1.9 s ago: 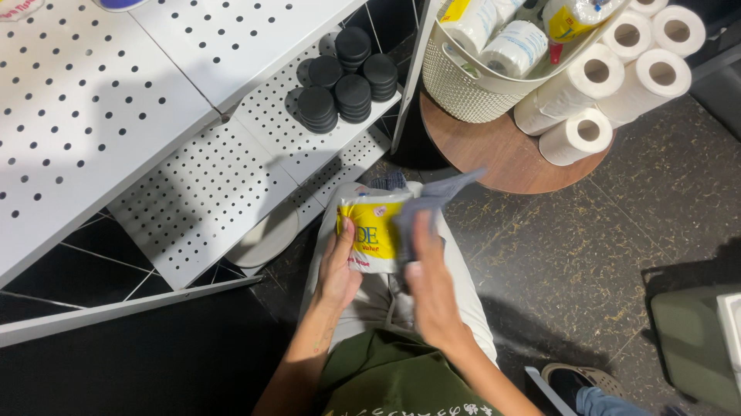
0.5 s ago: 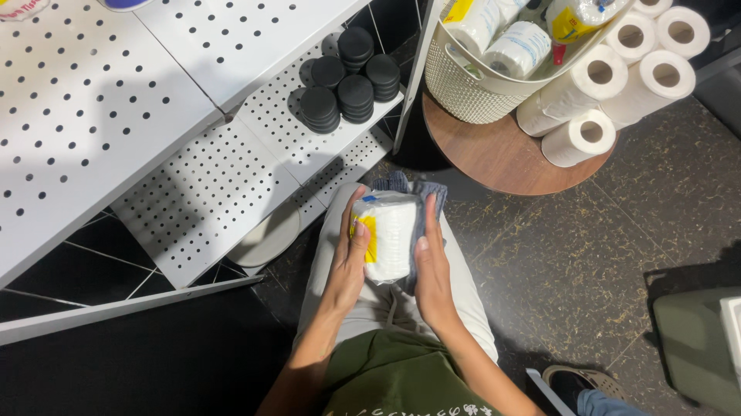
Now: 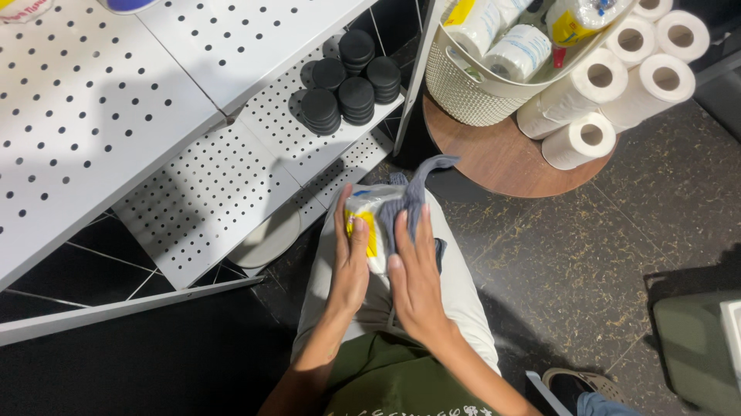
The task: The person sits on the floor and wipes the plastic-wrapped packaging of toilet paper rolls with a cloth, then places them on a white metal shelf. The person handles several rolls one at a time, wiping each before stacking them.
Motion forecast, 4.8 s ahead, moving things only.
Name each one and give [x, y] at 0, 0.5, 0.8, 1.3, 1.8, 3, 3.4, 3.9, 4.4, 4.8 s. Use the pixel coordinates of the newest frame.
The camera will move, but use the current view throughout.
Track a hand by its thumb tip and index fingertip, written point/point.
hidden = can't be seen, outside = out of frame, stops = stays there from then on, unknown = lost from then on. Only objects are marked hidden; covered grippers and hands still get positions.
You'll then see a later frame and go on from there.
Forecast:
wrapped Jade toilet paper roll: [375, 229] [390, 229] [372, 232] [385, 240] [378, 239] [385, 241] [356, 220] [366, 235] [369, 216] [372, 222]
blue-gray striped cloth: [409, 208] [419, 222] [420, 219] [416, 229] [422, 203] [424, 219] [408, 232] [400, 219] [408, 210] [403, 227]
left hand: [359, 221]/[348, 187] [346, 217]/[355, 190] [369, 224]/[345, 194] [369, 231]/[373, 216] [359, 233]/[375, 216] [350, 228]/[375, 210] [322, 217]/[366, 205] [360, 236]/[357, 207] [353, 215]/[390, 215] [350, 214]/[386, 215]
right hand: [397, 264]/[400, 221] [431, 222]/[425, 197] [422, 243]/[429, 198] [424, 238]/[417, 213] [418, 245]/[417, 201] [445, 233]/[442, 195] [404, 296]/[401, 253] [411, 262]/[394, 225] [368, 282]/[366, 248] [384, 283]/[401, 223]

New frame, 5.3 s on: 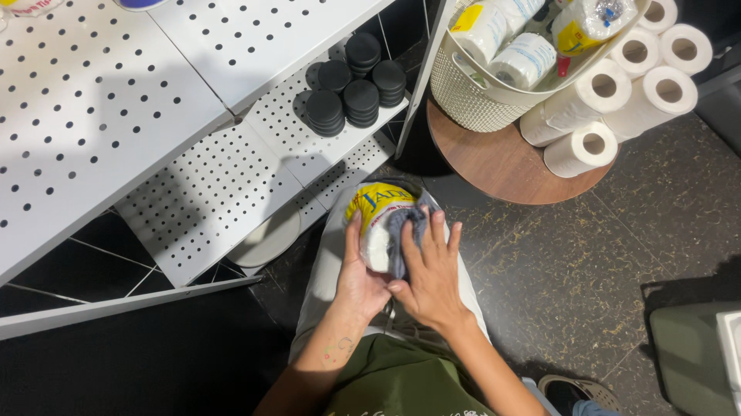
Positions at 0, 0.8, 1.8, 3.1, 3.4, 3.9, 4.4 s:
wrapped Jade toilet paper roll: [381, 223] [400, 244] [406, 263] [388, 230] [388, 248] [391, 229] [376, 231]
blue-gray striped cloth: [408, 231] [432, 235] [417, 230] [418, 244] [410, 226] [411, 248] [419, 234]
left hand: [357, 212]/[395, 217] [428, 299]/[405, 212] [426, 291]/[403, 236] [406, 254]/[363, 218] [406, 255]/[384, 231] [405, 264]/[370, 225] [369, 243]/[355, 226]
right hand: [392, 292]/[405, 229] [466, 271]/[420, 268] [429, 242]/[417, 201] [412, 311]/[404, 255] [407, 277]/[411, 204] [406, 318]/[395, 246] [409, 302]/[405, 234]

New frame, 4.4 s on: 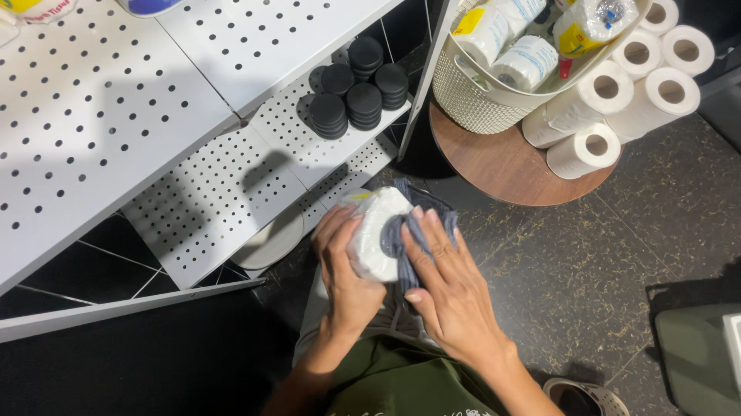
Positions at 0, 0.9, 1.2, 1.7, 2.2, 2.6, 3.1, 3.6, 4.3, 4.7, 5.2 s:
wrapped Jade toilet paper roll: [377, 232] [378, 226] [397, 244] [399, 251] [389, 239] [402, 256] [392, 245] [396, 245] [377, 225] [377, 230] [407, 225]
blue-gray striped cloth: [420, 236] [432, 268] [454, 234] [419, 269] [426, 265] [441, 209] [420, 205] [428, 220] [394, 227] [412, 282] [430, 265]
left hand: [370, 245]/[357, 227] [410, 269]/[344, 209] [360, 245]/[392, 225] [357, 234]/[383, 223] [345, 220]/[380, 211] [376, 239]/[410, 229] [373, 245]/[387, 225] [359, 228]/[396, 216] [348, 227]/[362, 206] [330, 222]/[374, 202] [417, 257]/[381, 207]
right hand: [410, 303]/[406, 236] [461, 266]/[428, 273] [446, 284]/[471, 206] [441, 251]/[420, 240] [427, 255]/[426, 215] [438, 247]/[468, 192] [435, 231]/[445, 182] [444, 246]/[446, 198] [386, 279]/[387, 237] [420, 269]/[425, 225] [457, 242]/[429, 222]

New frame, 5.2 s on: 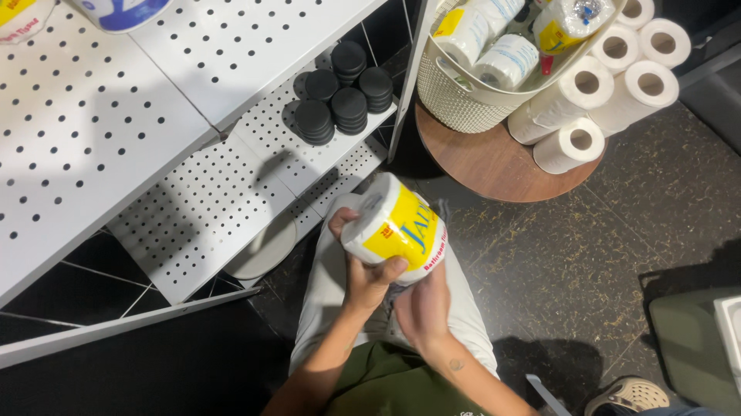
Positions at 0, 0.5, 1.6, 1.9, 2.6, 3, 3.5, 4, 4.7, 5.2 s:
wrapped Jade toilet paper roll: [395, 229] [389, 226] [403, 279] [414, 297] [376, 272] [340, 257] outside outside outside outside
blue-gray striped cloth: [419, 268] [432, 227] [417, 239] [395, 235] [367, 326] [367, 326] [367, 326] [367, 326] hidden hidden
left hand: [405, 261]/[367, 212] [407, 250]/[347, 220] [379, 277]/[412, 270] [397, 294]/[422, 284] [334, 260]/[367, 255] [302, 253]/[303, 224] outside outside outside outside
right hand: [445, 243]/[417, 225] [445, 235]/[441, 201] [485, 230]/[415, 248] [471, 231]/[389, 259] [413, 281]/[398, 267] [347, 293]/[350, 225] outside outside outside outside

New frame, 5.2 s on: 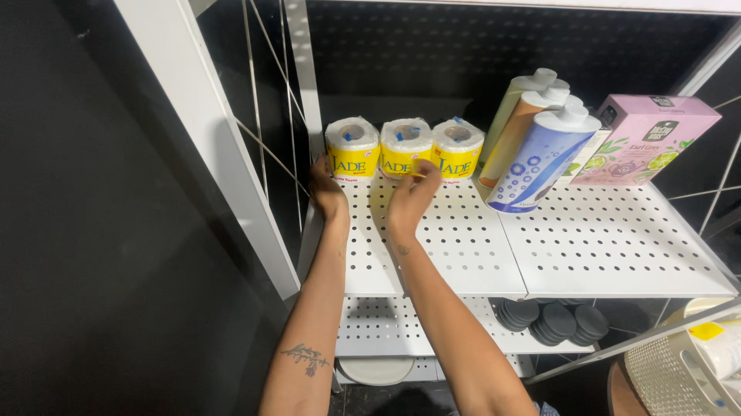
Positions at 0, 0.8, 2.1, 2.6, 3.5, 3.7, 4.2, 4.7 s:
wrapped Jade toilet paper roll: [456, 150] [456, 150] [456, 150] [456, 150] [453, 145] [453, 145] [452, 148] [464, 170]
left hand: [324, 164]/[335, 157] [318, 161]/[328, 155] [317, 171]/[327, 156] [320, 167]/[329, 155] [322, 166]/[333, 156] [323, 164]/[333, 156] [320, 163]/[328, 158] [341, 169]/[347, 167]
right hand: [414, 185]/[421, 168] [378, 187]/[384, 166] [422, 180]/[432, 164] [393, 166]/[404, 133] [438, 154]/[436, 135] [446, 159]/[442, 142] [443, 157]/[440, 144] [553, 212]/[548, 192]

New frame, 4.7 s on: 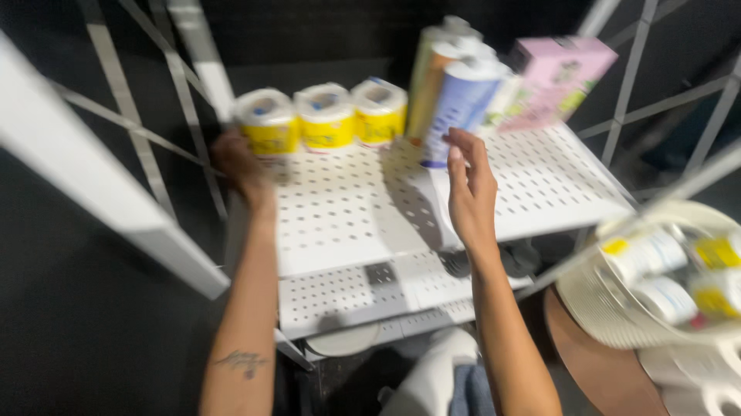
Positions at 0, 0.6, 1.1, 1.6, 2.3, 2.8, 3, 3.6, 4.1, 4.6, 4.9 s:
blue-gray striped cloth: [470, 391] [470, 391] [470, 391] [470, 391] [470, 391] outside outside outside outside outside [497, 413]
wrapped Jade toilet paper roll: [663, 300] [663, 300] [661, 286] [680, 277] [578, 359] [448, 350] [452, 352] [475, 384] [510, 395] [507, 401] [495, 400]
left hand: [250, 143]/[256, 139] [588, 280]/[592, 271] [670, 267]/[623, 278] [673, 261]/[645, 264] [602, 353]/[598, 331] [419, 326]/[445, 331] [423, 335]/[445, 336] [452, 349]/[469, 351] [537, 415]/[503, 358] [523, 391]/[500, 357] [519, 399]/[496, 365]
right hand: [459, 153]/[454, 134] [702, 354]/[701, 338] [647, 313]/[681, 288] [650, 293]/[693, 275] [600, 326]/[555, 336] [473, 408]/[478, 408] outside outside outside/[547, 395] outside/[536, 413] outside

